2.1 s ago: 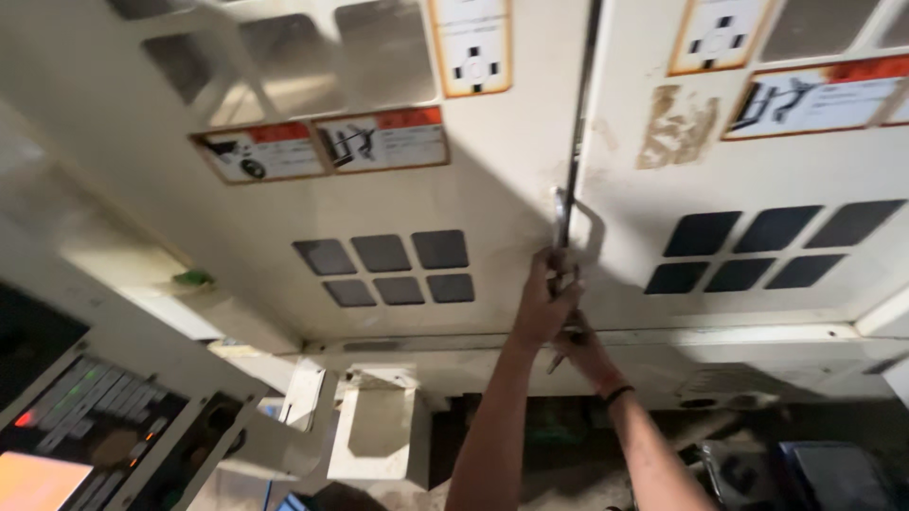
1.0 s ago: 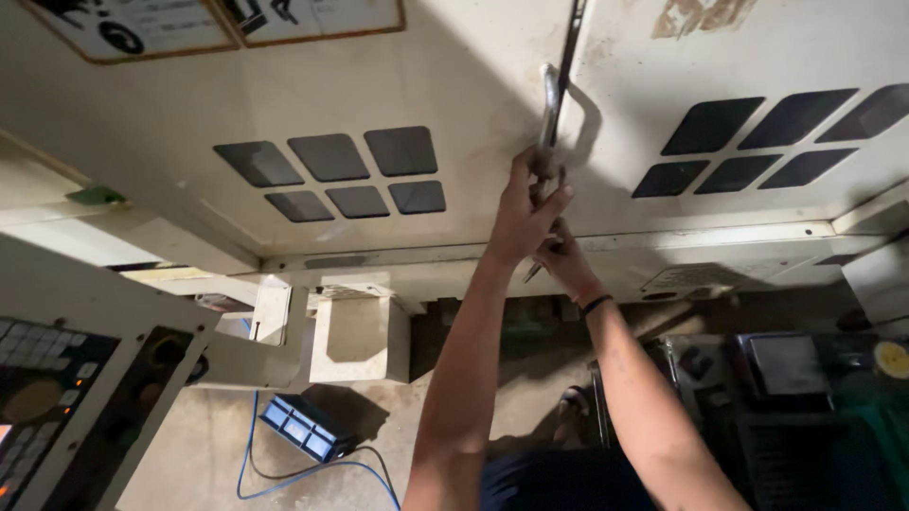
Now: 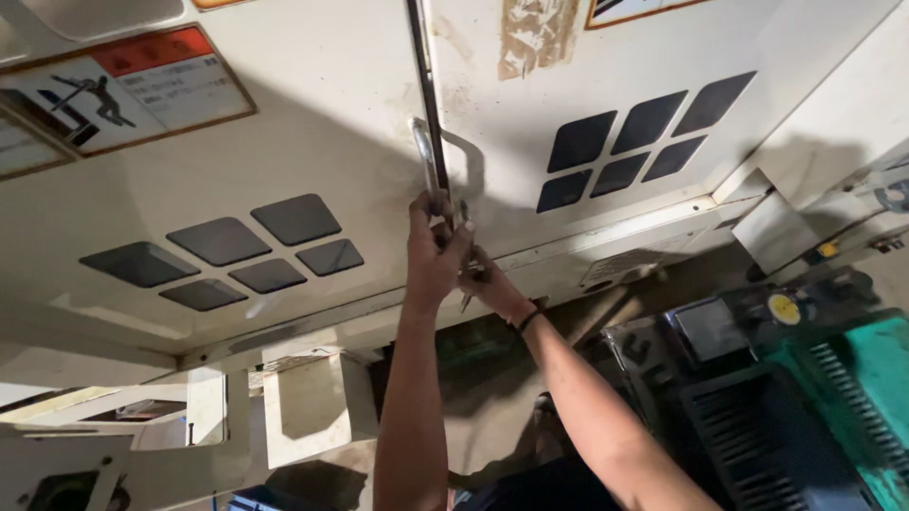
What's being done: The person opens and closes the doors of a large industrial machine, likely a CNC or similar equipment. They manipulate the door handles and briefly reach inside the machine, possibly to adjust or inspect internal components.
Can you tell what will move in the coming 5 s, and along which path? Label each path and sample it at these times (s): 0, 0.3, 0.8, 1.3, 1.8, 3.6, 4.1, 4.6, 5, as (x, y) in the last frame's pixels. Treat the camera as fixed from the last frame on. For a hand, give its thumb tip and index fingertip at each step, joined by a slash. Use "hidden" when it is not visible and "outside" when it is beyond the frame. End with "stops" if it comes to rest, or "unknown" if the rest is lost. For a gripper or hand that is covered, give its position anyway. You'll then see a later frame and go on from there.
cream sliding machine door with chrome handle: (178, 168) (144, 188) (158, 193) (160, 195) (136, 201) (108, 196) (116, 202) (146, 197) (153, 192)
left hand: (467, 225)/(444, 197) (457, 233)/(430, 202) (460, 240)/(432, 205) (462, 243)/(432, 207) (452, 240)/(420, 211) (432, 209)/(413, 200) (438, 214)/(419, 203) (450, 216)/(431, 208) (450, 219)/(431, 210)
right hand: (460, 279)/(465, 248) (449, 285)/(450, 257) (457, 274)/(459, 266) (465, 282)/(462, 258) (452, 296)/(452, 258) (414, 243)/(423, 231) (428, 259)/(436, 239) (440, 270)/(442, 256) (444, 270)/(446, 256)

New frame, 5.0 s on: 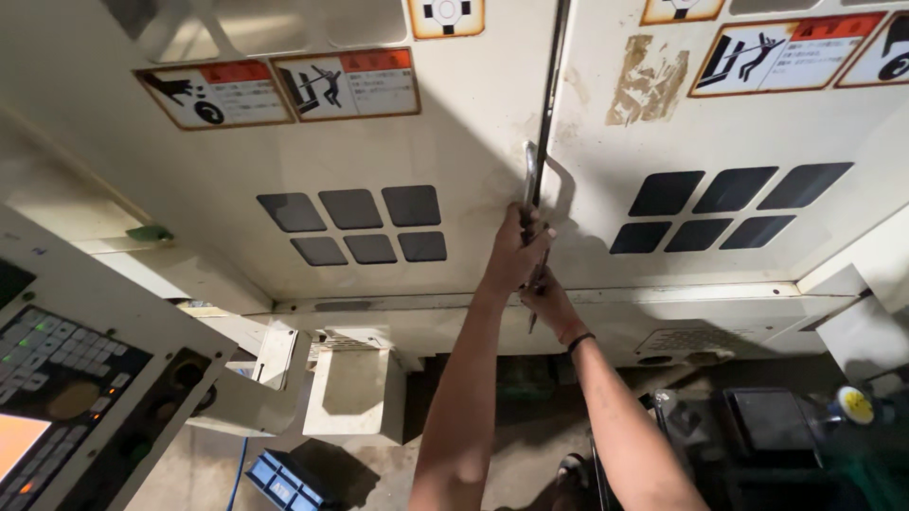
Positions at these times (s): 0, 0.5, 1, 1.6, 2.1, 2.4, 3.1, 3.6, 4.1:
cream sliding machine door with chrome handle: (338, 148) (350, 162) (343, 175) (344, 176) (343, 171) (341, 174) (345, 181) (348, 174) (337, 177)
cream sliding machine door with tape residue: (746, 128) (746, 128) (746, 128) (746, 128) (746, 128) (713, 148) (726, 155) (722, 161) (727, 149)
thin metal rod: (534, 314) (539, 322) (536, 318) (547, 315) (558, 245) (541, 271) (540, 274) (545, 282) (544, 282)
right hand: (522, 292)/(527, 281) (520, 296)/(527, 280) (518, 296)/(522, 277) (535, 286)/(532, 274) (562, 248)/(559, 240) (545, 243)/(532, 238) (538, 254)/(529, 249) stops

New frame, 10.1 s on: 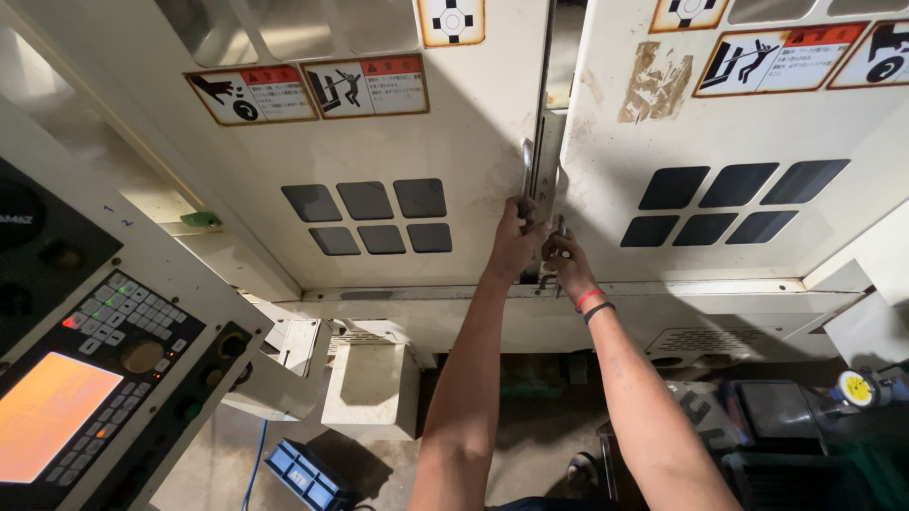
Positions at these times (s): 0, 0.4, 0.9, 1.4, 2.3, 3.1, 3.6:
cream sliding machine door with chrome handle: (349, 143) (348, 143) (349, 144) (351, 142) (322, 137) (179, 152) (272, 136)
cream sliding machine door with tape residue: (751, 125) (753, 123) (754, 125) (756, 125) (794, 118) (839, 98) (839, 94)
thin metal rod: (558, 274) (559, 272) (560, 274) (561, 274) (586, 268) (658, 259) (629, 258)
left hand: (548, 226)/(532, 205) (549, 225)/(533, 205) (549, 225)/(534, 206) (549, 226)/(534, 206) (519, 222)/(508, 208) (408, 210)/(387, 205) (474, 206)/(453, 197)
right hand: (550, 266)/(551, 260) (551, 265)/(551, 258) (552, 265)/(551, 259) (553, 267)/(553, 260) (575, 261)/(573, 251) (651, 240)/(653, 224) (620, 244)/(623, 232)

